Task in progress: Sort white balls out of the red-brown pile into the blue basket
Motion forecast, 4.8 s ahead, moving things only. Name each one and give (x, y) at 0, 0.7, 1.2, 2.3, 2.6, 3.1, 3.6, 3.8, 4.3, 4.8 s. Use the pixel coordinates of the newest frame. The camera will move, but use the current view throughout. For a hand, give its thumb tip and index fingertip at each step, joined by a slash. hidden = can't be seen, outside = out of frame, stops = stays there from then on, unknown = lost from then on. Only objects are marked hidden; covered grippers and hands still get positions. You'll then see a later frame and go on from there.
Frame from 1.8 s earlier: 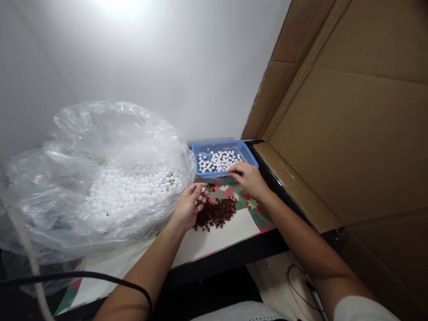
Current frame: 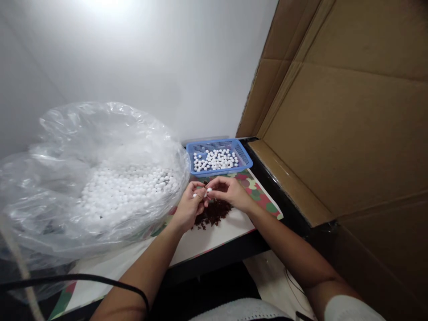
small white ball: hidden (209, 195) (210, 195) (212, 169) hidden hidden hidden hidden hidden hidden
left hand: (208, 188)/(205, 188) (209, 190)/(210, 196) (211, 193)/(212, 197) (197, 181)/(203, 196) (198, 183)/(201, 190) (208, 193)/(209, 190) stops
right hand: (211, 192)/(211, 188) (227, 188)/(227, 190) (214, 191)/(211, 190) (210, 169)/(209, 166) (222, 158)/(217, 157) (227, 197)/(227, 199) (216, 188)/(215, 187) (212, 190)/(211, 189) (213, 192)/(208, 192) (211, 195)/(208, 192)

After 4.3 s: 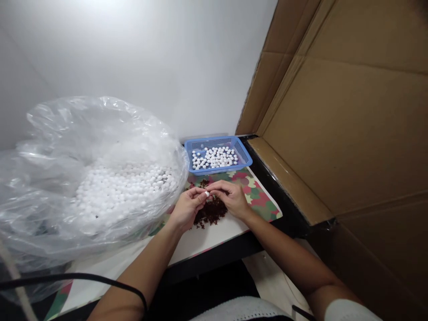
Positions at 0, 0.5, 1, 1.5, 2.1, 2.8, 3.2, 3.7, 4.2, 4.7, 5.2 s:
left hand: (209, 193)/(208, 194) (209, 192)/(208, 192) (207, 190)/(205, 189) (204, 188)/(202, 187) (206, 191)/(206, 185) (208, 191)/(204, 194) stops
right hand: (211, 191)/(206, 190) (210, 194)/(207, 191) (205, 196)/(204, 190) (223, 179)/(219, 181) (212, 189)/(210, 189) (210, 190)/(204, 182) (210, 191)/(203, 184) (209, 194)/(200, 184) (209, 191)/(204, 184) (207, 192)/(202, 191) (202, 194)/(201, 188)

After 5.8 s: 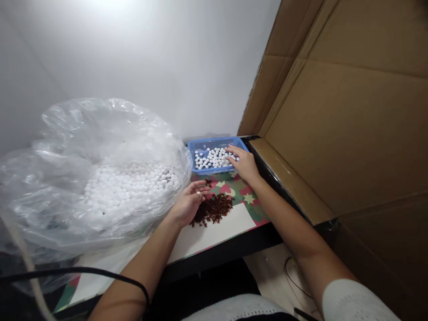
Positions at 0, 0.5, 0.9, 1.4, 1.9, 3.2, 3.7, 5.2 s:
left hand: (207, 195)/(206, 183) (210, 188)/(207, 194) (208, 189)/(207, 192) (208, 189)/(205, 194) (208, 189)/(203, 194) (209, 190)/(207, 186) (209, 190)/(208, 188) (152, 170)/(146, 168)
right hand: (227, 157)/(223, 153) (227, 193)/(226, 194) (212, 189)/(208, 189) (211, 192)/(207, 192) (211, 192)/(205, 190) (222, 190)/(220, 191) (211, 186)/(209, 188) (220, 178)/(219, 180)

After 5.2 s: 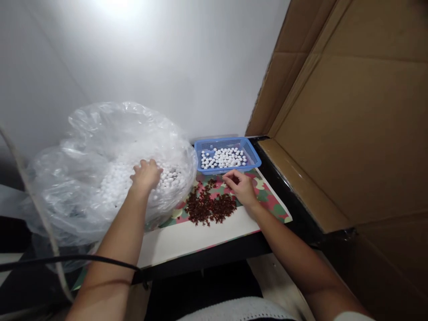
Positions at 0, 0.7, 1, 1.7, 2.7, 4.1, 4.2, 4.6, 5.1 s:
handful of white balls: hidden (172, 173) (206, 190) (207, 192) (204, 192) (202, 196) stops
left hand: (160, 168)/(155, 165) (179, 163)/(181, 167) (209, 180)/(213, 184) (209, 182)/(211, 187) (208, 182)/(208, 190) (209, 187)/(216, 184) (209, 186)/(215, 184) (213, 189)/(213, 189) (213, 188)/(215, 187)
right hand: (224, 177)/(224, 179) (224, 176)/(224, 176) (219, 178)/(218, 179) (216, 182)/(213, 182) (211, 189)/(210, 186) (228, 166)/(223, 165) (228, 183)/(224, 185) (226, 192)/(225, 195) (223, 191)/(221, 190)

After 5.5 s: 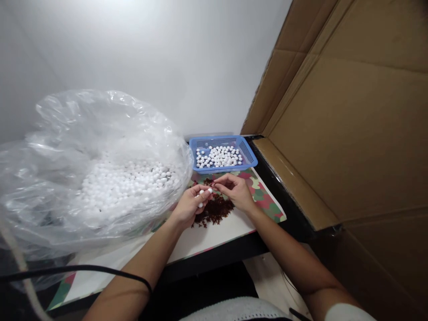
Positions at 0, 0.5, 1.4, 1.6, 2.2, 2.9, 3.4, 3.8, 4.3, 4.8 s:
left hand: (213, 191)/(212, 193) (213, 191)/(211, 193) (212, 190)/(209, 192) (213, 190)/(209, 192) (200, 188)/(205, 181) (207, 186)/(208, 187) (209, 187)/(206, 191) (209, 186)/(204, 186) (204, 188)/(207, 183) (203, 183)/(207, 187)
right hand: (216, 185)/(215, 183) (214, 188)/(212, 187) (213, 191)/(209, 190) (210, 195)/(210, 191) (220, 169)/(216, 169) (210, 189)/(210, 189) (209, 190)/(210, 189) (208, 192)/(204, 183) (223, 179)/(217, 182) (216, 188)/(215, 189)

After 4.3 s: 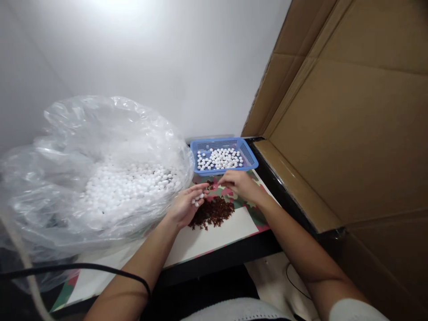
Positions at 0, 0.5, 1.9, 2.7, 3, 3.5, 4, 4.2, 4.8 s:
left hand: (205, 190)/(208, 185) (203, 185)/(207, 189) (197, 181)/(202, 190) (209, 190)/(210, 189) (206, 187)/(207, 187) (207, 189)/(206, 187) (211, 190)/(210, 189) (211, 191)/(211, 191) (212, 191)/(211, 193)
right hand: (224, 181)/(218, 184) (216, 190)/(215, 190) (225, 162)/(221, 154) (212, 192)/(213, 190) (216, 190)/(214, 189) (213, 197)/(210, 198) (213, 190)/(213, 190) stops

